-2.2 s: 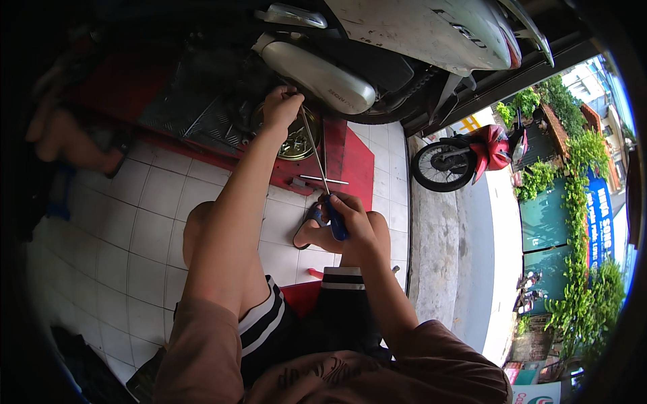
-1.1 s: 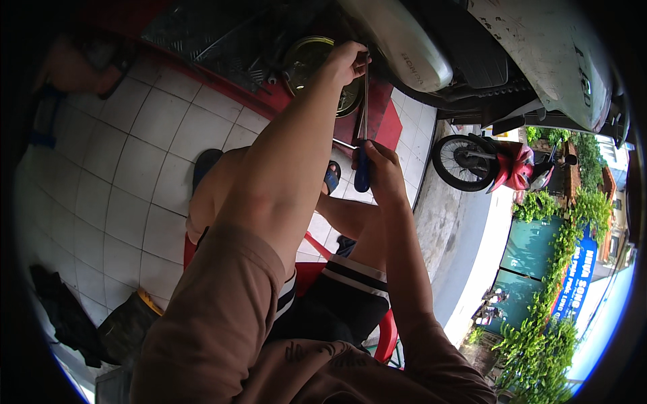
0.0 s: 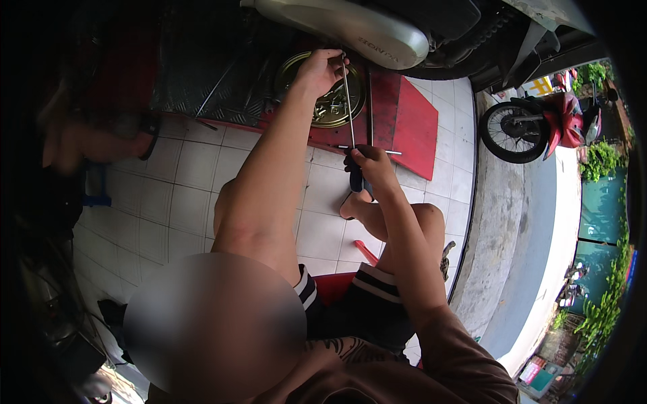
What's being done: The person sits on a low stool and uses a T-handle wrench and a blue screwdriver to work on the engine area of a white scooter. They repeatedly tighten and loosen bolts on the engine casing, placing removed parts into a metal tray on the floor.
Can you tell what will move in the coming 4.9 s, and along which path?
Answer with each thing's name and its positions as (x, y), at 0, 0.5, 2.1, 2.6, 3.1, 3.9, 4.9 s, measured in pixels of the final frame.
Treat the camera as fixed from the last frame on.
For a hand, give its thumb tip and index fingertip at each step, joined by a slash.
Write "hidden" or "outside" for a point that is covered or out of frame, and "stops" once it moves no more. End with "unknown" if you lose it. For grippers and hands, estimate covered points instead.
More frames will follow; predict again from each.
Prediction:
blue-handled screwdriver: (354, 151) (349, 156) (408, 140) (421, 133) (442, 127) (456, 132) (452, 129)
small metal screw: (343, 56) (367, 42) (436, 40) hidden hidden hidden hidden
left hand: (340, 49)/(339, 49) (365, 42)/(369, 43) (434, 40)/(438, 46) (425, 52)/(429, 64) (439, 169)/(428, 187) (452, 177)/(449, 183) (427, 163)/(445, 178)
right hand: (352, 149)/(346, 151) (348, 160)/(340, 161) (422, 136)/(409, 137) (441, 131)/(421, 131) (450, 122)/(428, 115) (460, 138)/(438, 121) (458, 132)/(437, 121)

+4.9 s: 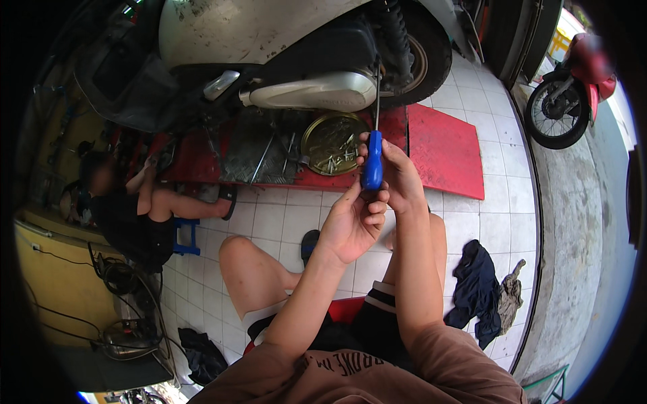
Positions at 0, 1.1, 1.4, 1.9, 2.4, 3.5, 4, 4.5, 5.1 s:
left hand: (357, 175)/(382, 182) (386, 190)/(373, 192) (361, 171)/(392, 183) (387, 184)/(370, 196) (387, 188)/(372, 194) (376, 174)/(392, 198) (378, 181)/(384, 194) (384, 183)/(370, 190) (359, 175)/(391, 184)
right hand: (385, 139)/(367, 138) (382, 138)/(370, 146) (392, 134)/(370, 137) (383, 137)/(368, 144) (382, 138)/(377, 148) (389, 134)/(366, 142) (388, 136)/(372, 143) (384, 135)/(374, 145) (386, 136)/(364, 141)

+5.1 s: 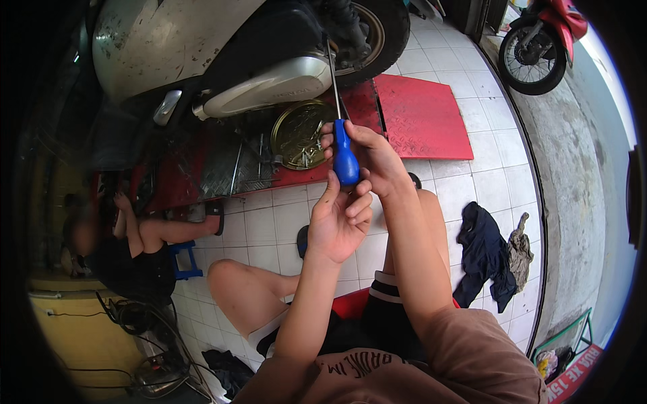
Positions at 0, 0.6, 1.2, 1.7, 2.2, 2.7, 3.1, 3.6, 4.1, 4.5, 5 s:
blue-handled screwdriver: (340, 128) (337, 131) (340, 123) (344, 129) (341, 127) (340, 130) (337, 133) (355, 127) (348, 129) stops
left hand: (326, 170)/(365, 171) (330, 172)/(356, 177) (343, 162)/(356, 176) (348, 167)/(365, 187) (363, 171)/(346, 188) (339, 161)/(360, 176) (363, 176)/(334, 175) (362, 168)/(376, 192) (371, 178)/(355, 180) (366, 180)/(353, 185) (346, 171)/(371, 187)
right hand: (347, 119)/(324, 131) (341, 124)/(331, 135) (351, 120)/(339, 131) (353, 117)/(337, 130) (344, 122)/(345, 130) (349, 120)/(344, 134) (340, 129)/(337, 137) (368, 113)/(352, 125) (356, 119)/(349, 133) stops

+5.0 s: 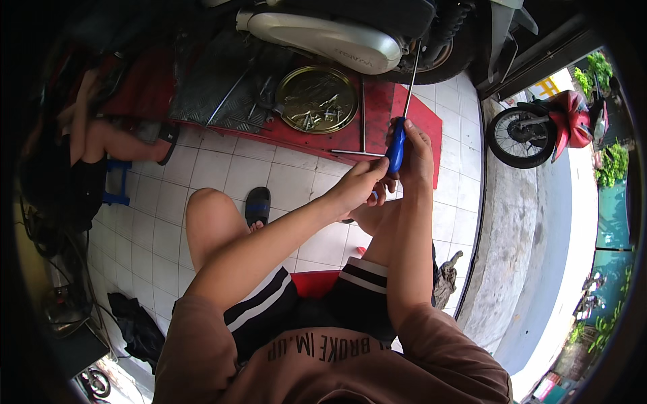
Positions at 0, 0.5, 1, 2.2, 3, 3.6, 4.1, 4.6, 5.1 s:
blue-handled screwdriver: (401, 124) (407, 127) (403, 123) (415, 134) (417, 145) (397, 170) (390, 196) (370, 153) (347, 172)
small metal screw: hidden hidden hidden hidden hidden (310, 82) (287, 82) (269, 65) (276, 64)
left hand: (385, 157)/(396, 180) (388, 157)/(402, 182) (407, 165)/(395, 172) (389, 150)/(369, 161) (323, 106)/(330, 100) (301, 81)/(306, 77) (285, 80)/(291, 73) (261, 65)/(267, 60) (270, 59)/(275, 56)
right hand: (408, 121)/(393, 121) (410, 119)/(400, 121) (415, 117)/(401, 123) (421, 125)/(405, 131) (418, 142)/(412, 153) (400, 174)/(402, 185) (390, 211)/(395, 214) (373, 163)/(378, 166) (349, 176)/(347, 187)

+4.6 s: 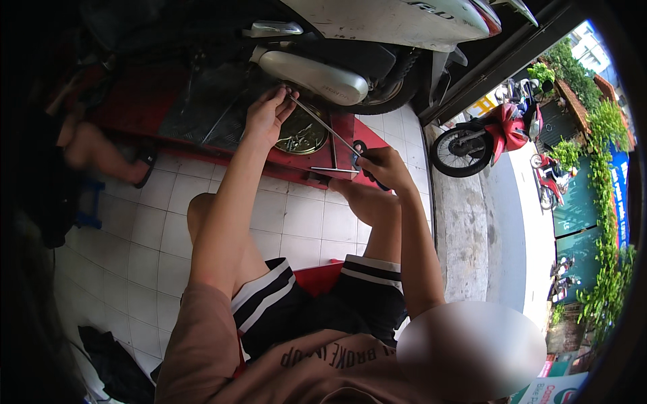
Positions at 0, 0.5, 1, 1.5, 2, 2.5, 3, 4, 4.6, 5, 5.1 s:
blue-handled screwdriver: (358, 154) (342, 169) (377, 148) (383, 132) (384, 110) (386, 103) (400, 104) (401, 101) (409, 104) stops
small metal screw: (287, 91) (293, 90) (389, 70) (395, 65) hidden hidden hidden hidden hidden hidden hidden
left hand: (281, 90)/(285, 87) (290, 86)/(292, 85) (391, 67)/(387, 70) (400, 63)/(393, 61) (399, 59)/(390, 53) (394, 62)/(385, 53) (387, 113)/(403, 139) (407, 127)/(394, 128) (400, 123)/(402, 142) (411, 138)/(394, 138) (412, 141)/(392, 139)
right hand: (360, 161)/(362, 164) (343, 172)/(340, 182) (379, 151)/(369, 159) (392, 139)/(391, 125) (398, 118)/(393, 107) (401, 109)/(391, 103) (402, 101)/(387, 91) (403, 104)/(385, 101) (412, 107)/(396, 100) (405, 105)/(389, 107) (406, 105)/(390, 105)

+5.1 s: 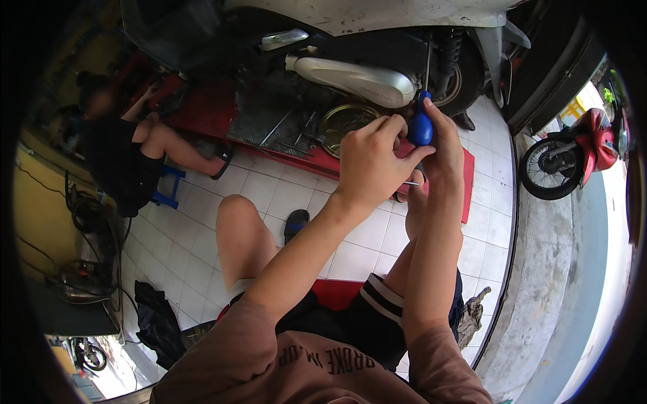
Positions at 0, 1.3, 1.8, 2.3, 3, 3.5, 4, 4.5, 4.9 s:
blue-handled screwdriver: (424, 100) (412, 93) (420, 94) (422, 97) (419, 88) (425, 92) (419, 88) (427, 97) (415, 94)
left hand: (429, 147)/(398, 145) (402, 117)/(413, 138) (409, 127)/(426, 155) (422, 137)/(405, 130) (420, 116)/(408, 128) (428, 135)/(420, 132) (405, 114)/(415, 132) (428, 143)/(413, 135) (405, 119)/(422, 148)
right hand: (428, 99)/(412, 102) (429, 93)/(411, 95) (436, 92)/(418, 89) (432, 95)/(415, 101) (428, 96)/(410, 97) (434, 93)/(412, 95) (428, 97)/(410, 98) (435, 95)/(415, 97) (425, 94)/(405, 96)

